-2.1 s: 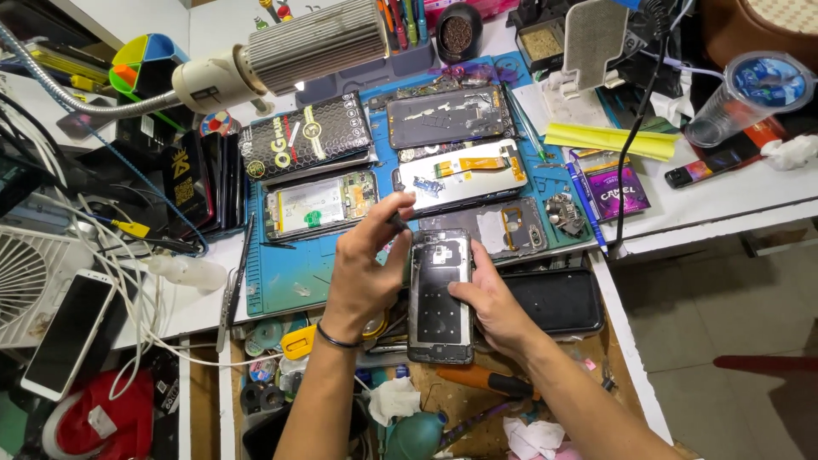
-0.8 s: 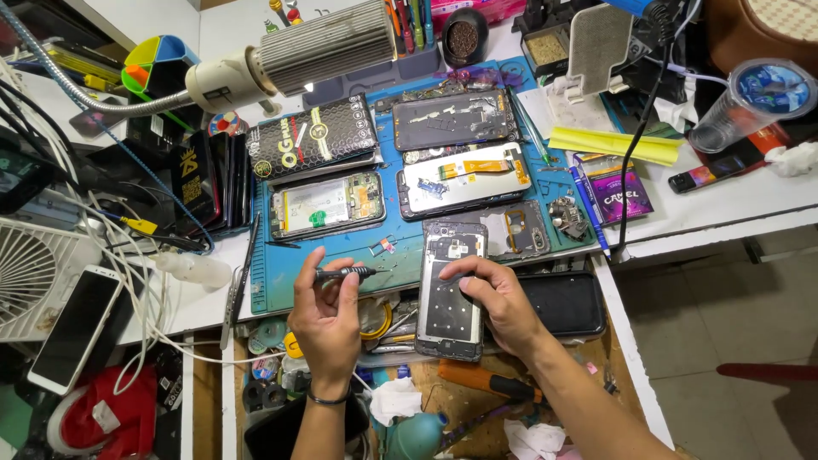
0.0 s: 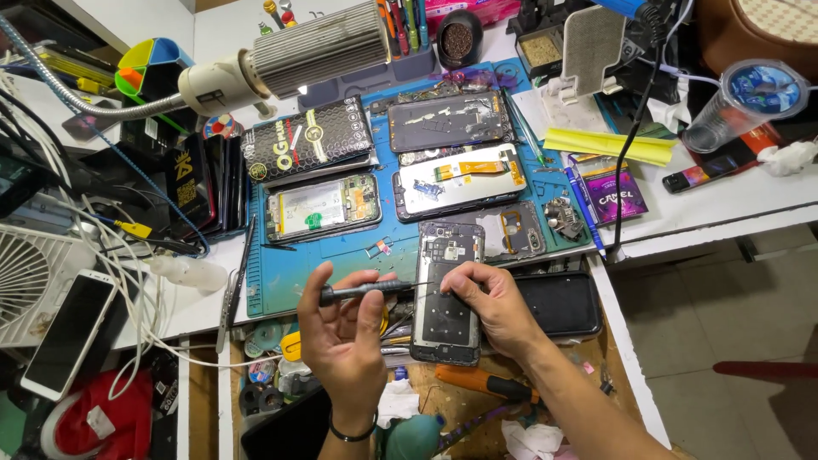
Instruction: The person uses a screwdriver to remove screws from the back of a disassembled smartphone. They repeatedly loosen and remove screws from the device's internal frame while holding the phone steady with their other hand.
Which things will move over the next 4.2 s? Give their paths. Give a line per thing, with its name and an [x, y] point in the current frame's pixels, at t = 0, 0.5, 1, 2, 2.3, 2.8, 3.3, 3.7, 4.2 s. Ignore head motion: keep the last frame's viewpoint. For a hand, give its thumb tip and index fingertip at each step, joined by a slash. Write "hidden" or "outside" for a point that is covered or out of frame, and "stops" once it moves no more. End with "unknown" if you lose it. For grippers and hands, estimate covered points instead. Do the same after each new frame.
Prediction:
black disassembled smartphone with exposed inner frame: [447, 291] [447, 295] [445, 301] [438, 314] stops
black precision screwdriver: [368, 290] [394, 296] [375, 286] [411, 248] [420, 238] [426, 240] [427, 238] [427, 238] [416, 237]
left hand: [373, 298]/[329, 267] [402, 306]/[362, 273] [381, 297]/[339, 257] [422, 275]/[436, 253] [434, 237]/[428, 201] [455, 243]/[431, 203] [443, 243]/[451, 208] [463, 252]/[444, 202] [435, 232]/[419, 200]
right hand: [451, 276]/[447, 292] [454, 276]/[451, 300] [458, 278]/[474, 214] [440, 295]/[444, 236] [436, 293]/[435, 240] [451, 293]/[452, 246] [441, 290]/[442, 245] [441, 290]/[442, 243] [438, 291]/[436, 238]

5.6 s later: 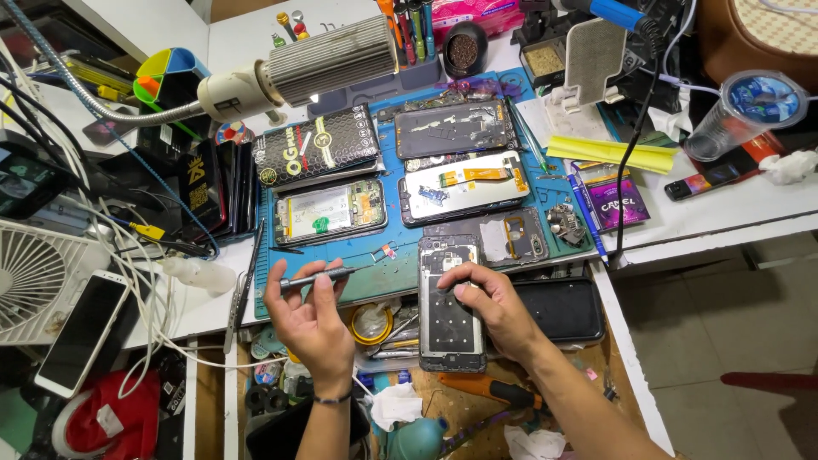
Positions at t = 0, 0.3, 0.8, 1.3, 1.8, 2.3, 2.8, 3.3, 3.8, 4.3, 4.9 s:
black disassembled smartphone with exposed inner frame: [451, 303] [448, 306] [449, 305] [448, 307] [447, 312] stops
black precision screwdriver: [320, 277] [397, 304] [394, 302] [393, 304] [397, 306] [389, 310] [394, 308] [374, 295] [397, 266] [399, 266] [426, 241]
left hand: [319, 281]/[285, 262] [403, 316]/[394, 293] [400, 316]/[365, 288] [396, 316]/[360, 288] [396, 316]/[371, 288] [388, 318]/[363, 293] [394, 317]/[366, 291] [376, 305]/[340, 276] [401, 278]/[384, 253] [403, 277]/[391, 251] [431, 244]/[445, 210]
right hand: [457, 290]/[444, 290] [451, 282]/[439, 297] [451, 282]/[446, 298] [450, 285]/[445, 301] [445, 292]/[445, 307] [447, 290]/[449, 310] [446, 291]/[446, 307] [454, 295]/[446, 237] [443, 299]/[441, 244] [442, 300]/[439, 244] [444, 291]/[442, 248]

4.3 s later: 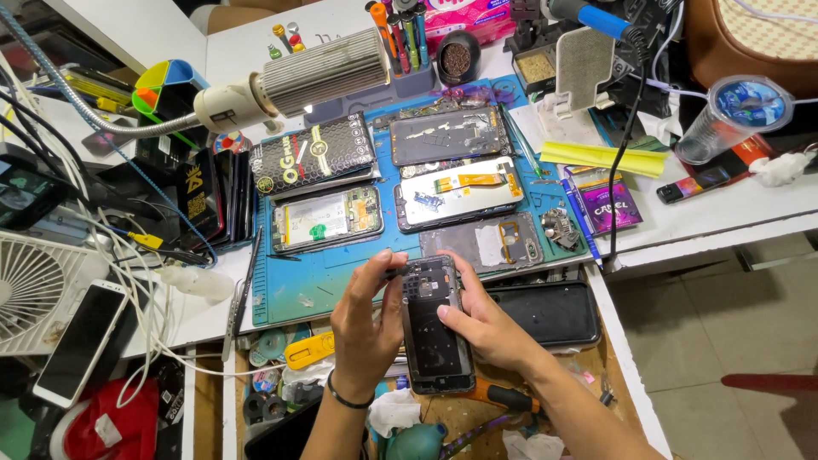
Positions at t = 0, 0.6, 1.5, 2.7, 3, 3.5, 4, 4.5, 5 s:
black disassembled smartphone with exposed inner frame: [437, 323] [439, 317] [438, 317] [439, 316] [439, 314] [444, 315] [456, 298] [441, 310] [445, 309]
black precision screwdriver: [395, 272] [422, 247] [416, 226] [421, 242] [408, 228] [305, 260] [342, 279] [364, 294] [380, 300]
left hand: [399, 283]/[386, 258] [427, 250]/[440, 216] [429, 228]/[424, 198] [444, 250]/[427, 207] [420, 230]/[412, 194] [304, 263]/[261, 234] [341, 283]/[318, 258] [356, 298]/[327, 265] [377, 308]/[344, 275]
right hand: [438, 305]/[436, 250] [441, 297]/[439, 254] [440, 299]/[437, 254] [441, 290]/[440, 244] [443, 294]/[441, 249] [454, 293]/[459, 238] [473, 282]/[456, 287] [442, 296]/[427, 298] [446, 291]/[451, 307]

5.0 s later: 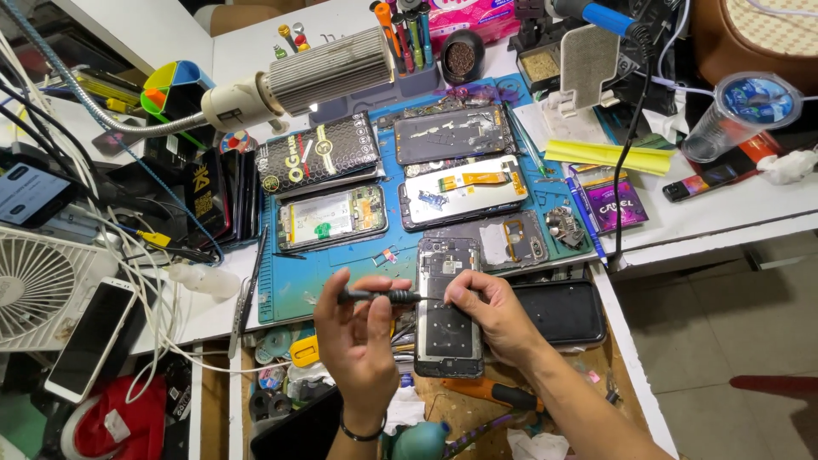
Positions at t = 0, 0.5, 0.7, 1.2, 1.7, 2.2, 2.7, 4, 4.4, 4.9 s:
black precision screwdriver: [383, 296] [430, 319] [431, 319] [435, 328] [381, 312] [409, 282] [388, 286] [428, 267] [423, 263] [438, 273]
left hand: [380, 304]/[348, 272] [423, 340]/[401, 332] [426, 340]/[408, 334] [445, 342]/[420, 347] [394, 315]/[374, 302] [423, 293]/[403, 264] [392, 294]/[368, 268] [451, 280]/[437, 235] [445, 264]/[423, 236] [443, 284]/[455, 255]
right hand: [449, 288]/[454, 305] [457, 280]/[461, 301] [457, 280]/[459, 300] [456, 281]/[458, 299] [456, 288]/[485, 217] [446, 293]/[448, 246] [446, 291]/[446, 245] [445, 291]/[447, 240] [448, 289]/[451, 245] [445, 286]/[457, 248]

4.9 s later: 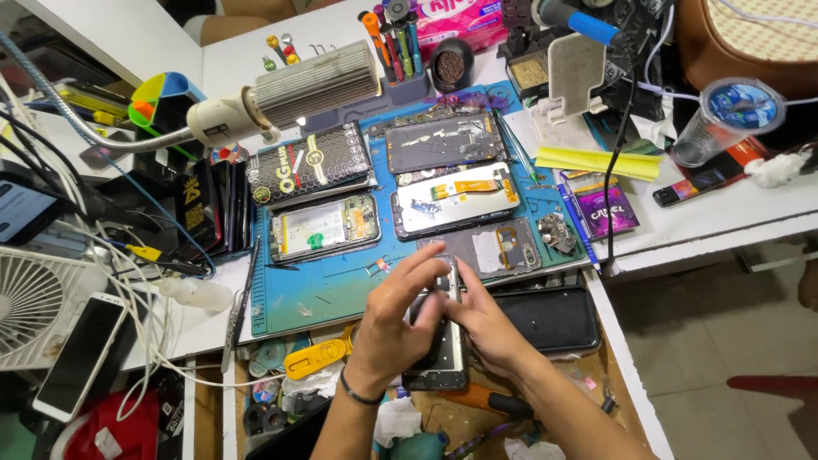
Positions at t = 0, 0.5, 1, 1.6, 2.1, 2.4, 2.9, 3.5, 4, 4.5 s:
black disassembled smartphone with exposed inner frame: [436, 325] [435, 323] [436, 326] [435, 320] [436, 320] [445, 316] [462, 295] [443, 313] stops
black precision screwdriver: [432, 284] [426, 268] [427, 274] [417, 271] [405, 267] [310, 282] [342, 281] [381, 308] [396, 324] [404, 326]
left hand: [437, 294]/[448, 266] [437, 277]/[439, 248] [441, 290]/[442, 259] [444, 285]/[412, 241] [414, 276]/[402, 242] [308, 290]/[269, 263] [341, 288]/[317, 263] [378, 320]/[344, 289] [395, 335]/[376, 313] [404, 339]/[371, 316]
right hand: [439, 295]/[451, 255] [444, 298]/[446, 254] [446, 299]/[448, 254] [453, 297]/[456, 256] [448, 297]/[450, 252] [453, 291]/[473, 230] [477, 282]/[461, 280] [449, 295]/[432, 303] [454, 292]/[449, 310] [457, 290]/[462, 315]

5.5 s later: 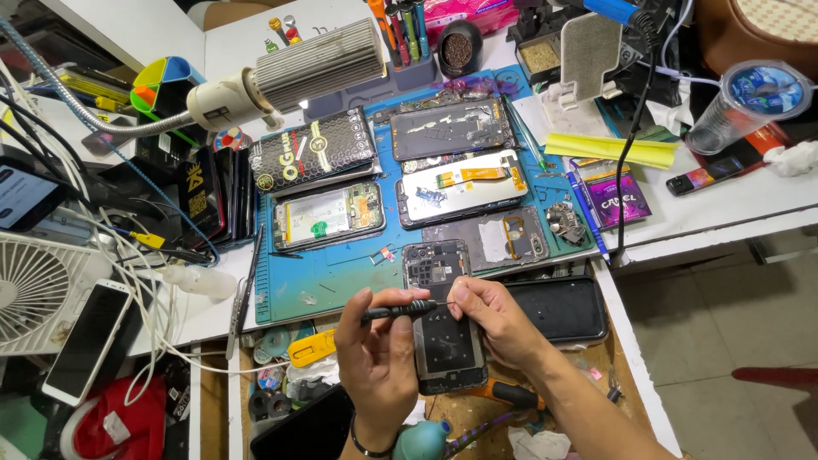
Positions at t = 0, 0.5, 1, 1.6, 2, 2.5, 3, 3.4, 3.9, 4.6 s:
black precision screwdriver: [401, 310] [394, 306] [393, 308] [398, 311] [409, 315] [400, 313] [358, 285] [364, 280] [382, 267] [397, 245]
left hand: [402, 324]/[368, 292] [391, 317]/[361, 281] [391, 318]/[360, 284] [393, 323]/[361, 291] [408, 329]/[382, 299] [396, 324]/[363, 294] [360, 292]/[356, 273] [367, 292]/[345, 271] [384, 281]/[377, 254] [416, 255]/[408, 214]
right hand: [454, 288]/[462, 318] [447, 293]/[457, 324] [448, 290]/[458, 320] [451, 290]/[456, 322] [447, 293]/[459, 320] [465, 281]/[437, 304] [441, 304]/[437, 242] [439, 306]/[435, 243] [440, 304]/[437, 254] [441, 301]/[437, 255]

